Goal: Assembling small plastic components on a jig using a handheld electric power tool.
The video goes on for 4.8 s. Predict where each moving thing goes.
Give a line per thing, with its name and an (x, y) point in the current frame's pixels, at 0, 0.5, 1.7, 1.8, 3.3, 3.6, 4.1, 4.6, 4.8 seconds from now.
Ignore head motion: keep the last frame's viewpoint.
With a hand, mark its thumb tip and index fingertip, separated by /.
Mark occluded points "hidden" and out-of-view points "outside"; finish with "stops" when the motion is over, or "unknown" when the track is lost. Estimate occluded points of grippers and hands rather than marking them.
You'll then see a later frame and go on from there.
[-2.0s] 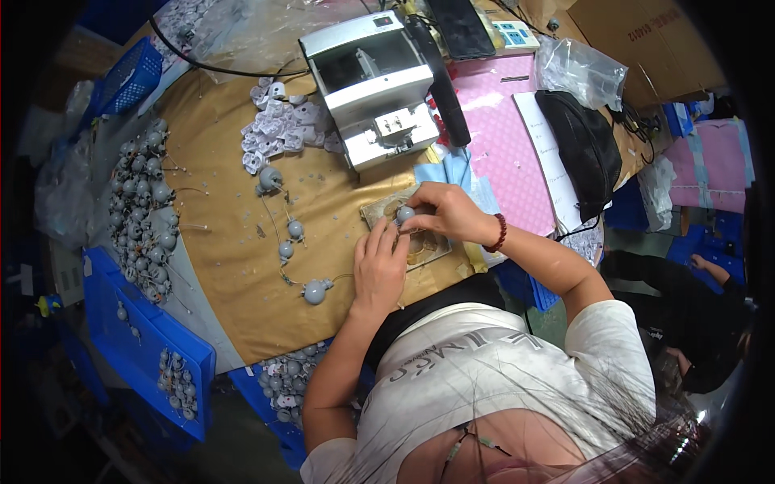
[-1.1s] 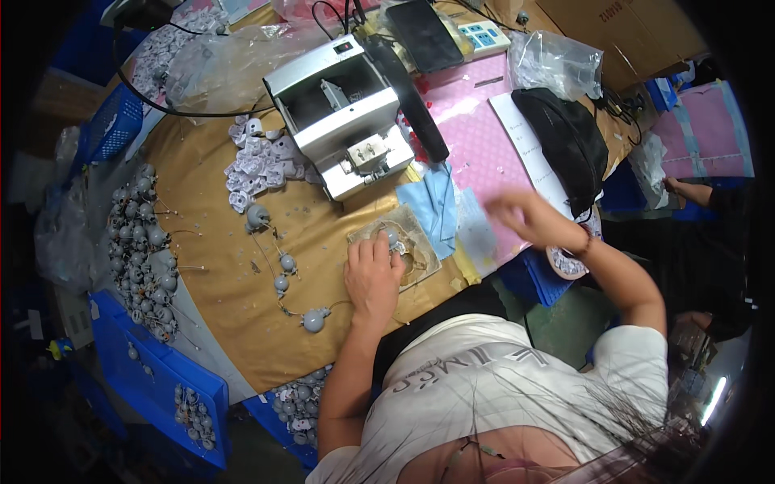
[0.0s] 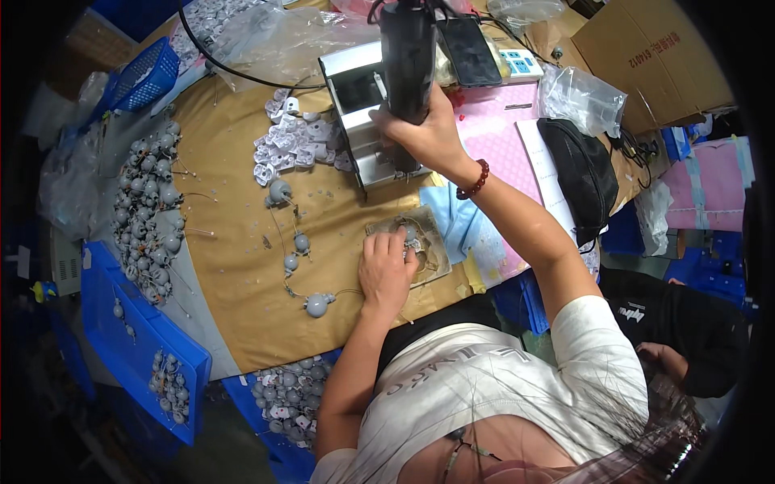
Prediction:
black electric screwdriver: (408, 70) (444, 174) (461, 202) (462, 184) (447, 128) stops
grey plastic toy with string: (408, 237) hidden (406, 245) (406, 240) (333, 339) hidden hidden hidden hidden
white plastic insert: hidden hidden hidden hidden hidden hidden (265, 174) (314, 200) (338, 212)
left hand: (409, 253)/(403, 232) (409, 255)/(401, 238) (406, 253)/(399, 230) (406, 252)/(398, 230) (336, 356)/(327, 338) (290, 372)/(282, 357) (266, 177)/(257, 169) (380, 251)/(390, 238) (408, 258)/(413, 242)
right hand: (370, 123)/(380, 80) (398, 222)/(410, 150) (412, 231)/(412, 201) (415, 218)/(418, 192) (466, 158)/(461, 158) (466, 163)/(456, 152) (467, 161)/(461, 152) (453, 198)/(451, 191) (439, 233)/(440, 225)

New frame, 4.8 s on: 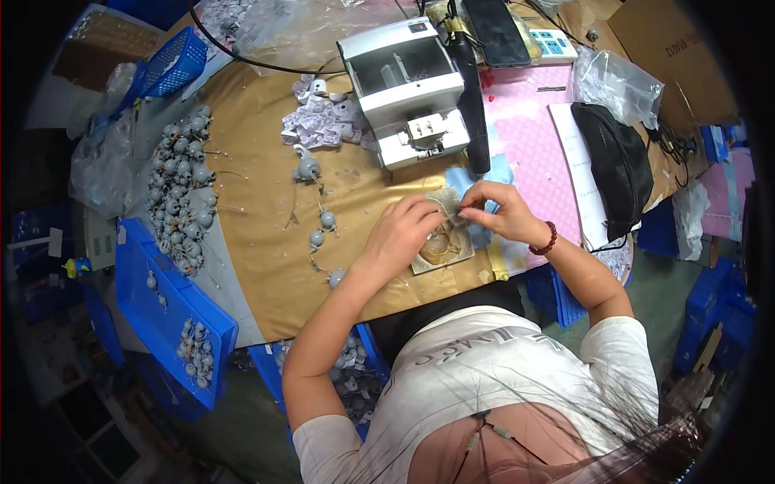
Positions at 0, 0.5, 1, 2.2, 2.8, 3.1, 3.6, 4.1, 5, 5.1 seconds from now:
grey plastic toy with string: (308, 168) (308, 168) (308, 168) (411, 240) (403, 217) (405, 233) (404, 230) (404, 227) stops
white plastic insert: (364, 190) (431, 229) (429, 226) (432, 228) (425, 225) (429, 225) (431, 226) (432, 225) (426, 229) (426, 229)
left hand: (430, 239)/(436, 222) (429, 246)/(427, 220) (379, 214)/(367, 192) (423, 246)/(418, 222) (413, 225)/(402, 201) (411, 248)/(420, 229) (412, 247)/(426, 231) (414, 246)/(429, 230) (421, 245)/(425, 235) (421, 245)/(427, 235)
right hand: (462, 215)/(464, 207) (444, 231)/(447, 224) (441, 239)/(438, 231) (452, 249)/(441, 242) (446, 245)/(432, 230) (449, 239)/(431, 227) (477, 234)/(462, 209) (461, 224)/(451, 214) (436, 228)/(428, 204) (435, 229)/(429, 205)

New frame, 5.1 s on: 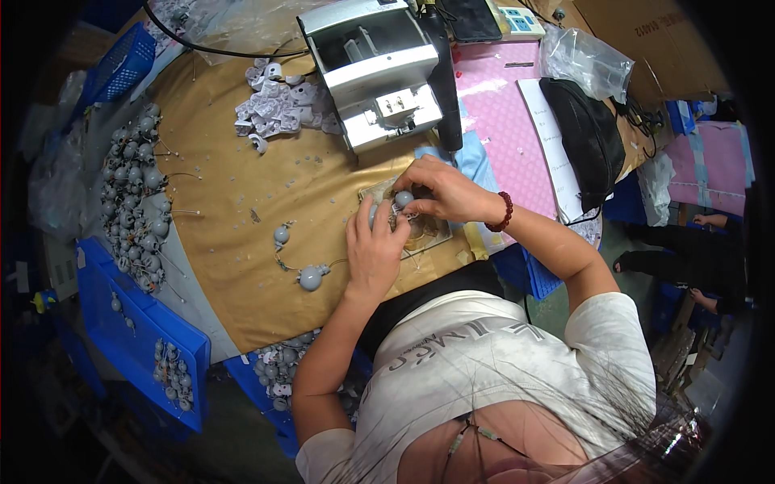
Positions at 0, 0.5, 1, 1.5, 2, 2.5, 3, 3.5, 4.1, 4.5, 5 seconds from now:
black electric screwdriver: (446, 87) (446, 87) (499, 43) (391, 19) (436, 132) (456, 188) (472, 205) (452, 81) stops
grey plastic toy with string: (380, 212) (396, 203) (399, 200) (401, 201) (402, 211) (403, 209) (403, 207) (402, 209) (404, 209) (371, 276) hidden
left hand: (394, 231)/(399, 220) (403, 218)/(400, 192) (405, 221)/(398, 197) (405, 218)/(397, 197) (405, 219)/(396, 204) (404, 219)/(398, 198) (407, 219)/(399, 195) (405, 222)/(396, 200) (403, 223)/(395, 204) (373, 286)/(365, 271) (292, 253)/(282, 237)
right hand: (409, 213)/(400, 188) (410, 197)/(404, 158) (452, 80)/(488, 41) (349, 74)/(359, 33) (389, 189)/(386, 120) (401, 218)/(392, 180) (411, 220)/(409, 199) (451, 124)/(462, 90) (407, 188)/(405, 181) (443, 151)/(435, 153) (459, 81)/(460, 76)

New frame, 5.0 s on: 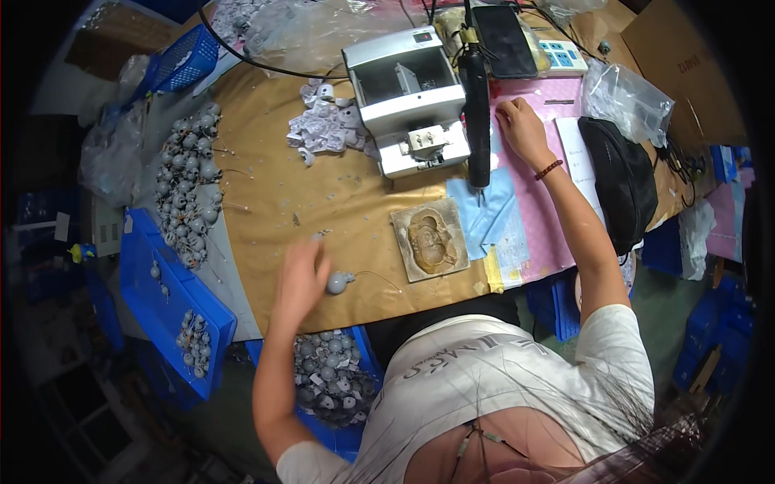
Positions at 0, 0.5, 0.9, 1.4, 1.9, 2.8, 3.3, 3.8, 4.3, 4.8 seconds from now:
grey plastic toy with string: (337, 283) (337, 283) (337, 283) (338, 282) (350, 307) (417, 270) (415, 261) (409, 246) (415, 246) (422, 231)
white plastic insert: hidden (363, 191) (434, 236) (428, 238) stops
small red plastic piece: hidden (498, 165) (481, 184) (456, 211) (429, 240) (429, 238) hidden hidden hidden hidden
left hand: (324, 258)/(318, 242) (363, 204)/(359, 180) (429, 252)/(430, 221) (351, 281)/(322, 272) (363, 321)/(349, 286) (426, 274)/(419, 256) (420, 267)/(417, 243) (426, 258)/(429, 239) (426, 253)/(428, 242) (428, 251)/(427, 250)
right hand: (499, 116)/(500, 111) (499, 170)/(500, 163) (450, 237)/(448, 229) (446, 253)/(435, 242) (443, 253)/(435, 233) (445, 257)/(429, 244) (447, 253)/(434, 244) (457, 250)/(439, 233) (453, 232)/(446, 213) (432, 238)/(438, 214)

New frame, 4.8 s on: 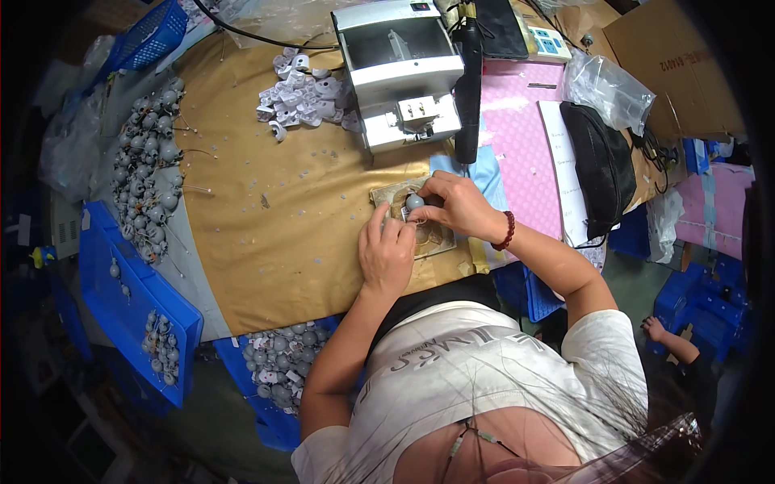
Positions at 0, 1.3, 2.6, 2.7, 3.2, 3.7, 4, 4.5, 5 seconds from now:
black electric screwdriver: (467, 97) (441, 39) (496, 203) (496, 206) (496, 111) (470, 95) stops
left hand: (411, 232)/(410, 231) (415, 223)/(408, 202) (416, 224)/(412, 202) (416, 224)/(412, 202) (412, 219)/(404, 196) (413, 226)/(407, 209) (413, 226)/(406, 208) (290, 367)/(291, 354) (281, 138)/(267, 128)
right hand: (415, 218)/(422, 193) (388, 61)/(403, 31) (422, 216)/(427, 184) (422, 219)/(428, 188) (441, 148)/(454, 125) (420, 200)/(417, 183) (409, 185)/(405, 182) (474, 127)/(470, 115) (469, 136)/(462, 118)

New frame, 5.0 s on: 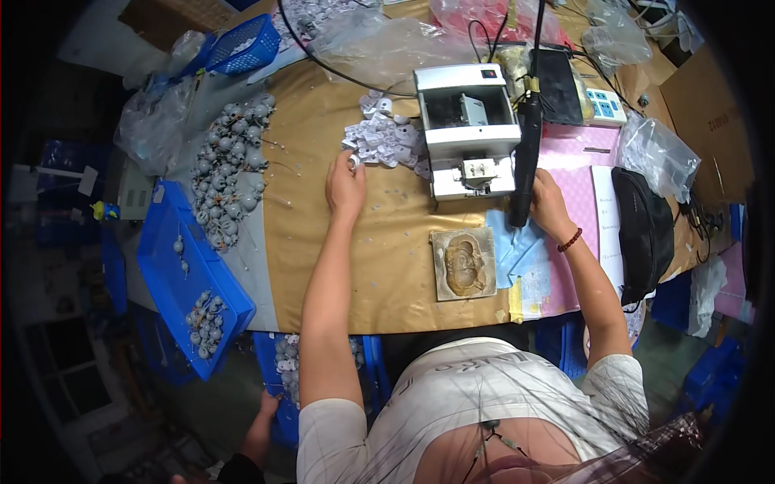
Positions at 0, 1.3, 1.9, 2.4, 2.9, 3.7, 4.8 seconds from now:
white plastic insert: (355, 161) (464, 261) (462, 261) (463, 260) (463, 260) hidden (463, 260)
small red plastic piece: hidden (482, 263) (470, 263) (459, 262) (459, 262) hidden (461, 260)
grey plastic toy with string: hidden hidden hidden (357, 248) (344, 236) (337, 262) (446, 291)
grey plastic toy with string: hidden hidden hidden (315, 172) (384, 227) (376, 178) (376, 178)
left hand: (362, 169)/(350, 158) (467, 275)/(470, 261) (268, 207)/(249, 194) (359, 255)/(356, 233) (351, 261)/(359, 242) (341, 278)/(336, 258) (453, 304)/(453, 286)
right hand: (527, 195)/(522, 177) (488, 269)/(491, 260) (476, 273)/(470, 262) (490, 245)/(487, 239) (472, 254)/(468, 250) (464, 269)/(459, 263) (484, 275)/(475, 266)

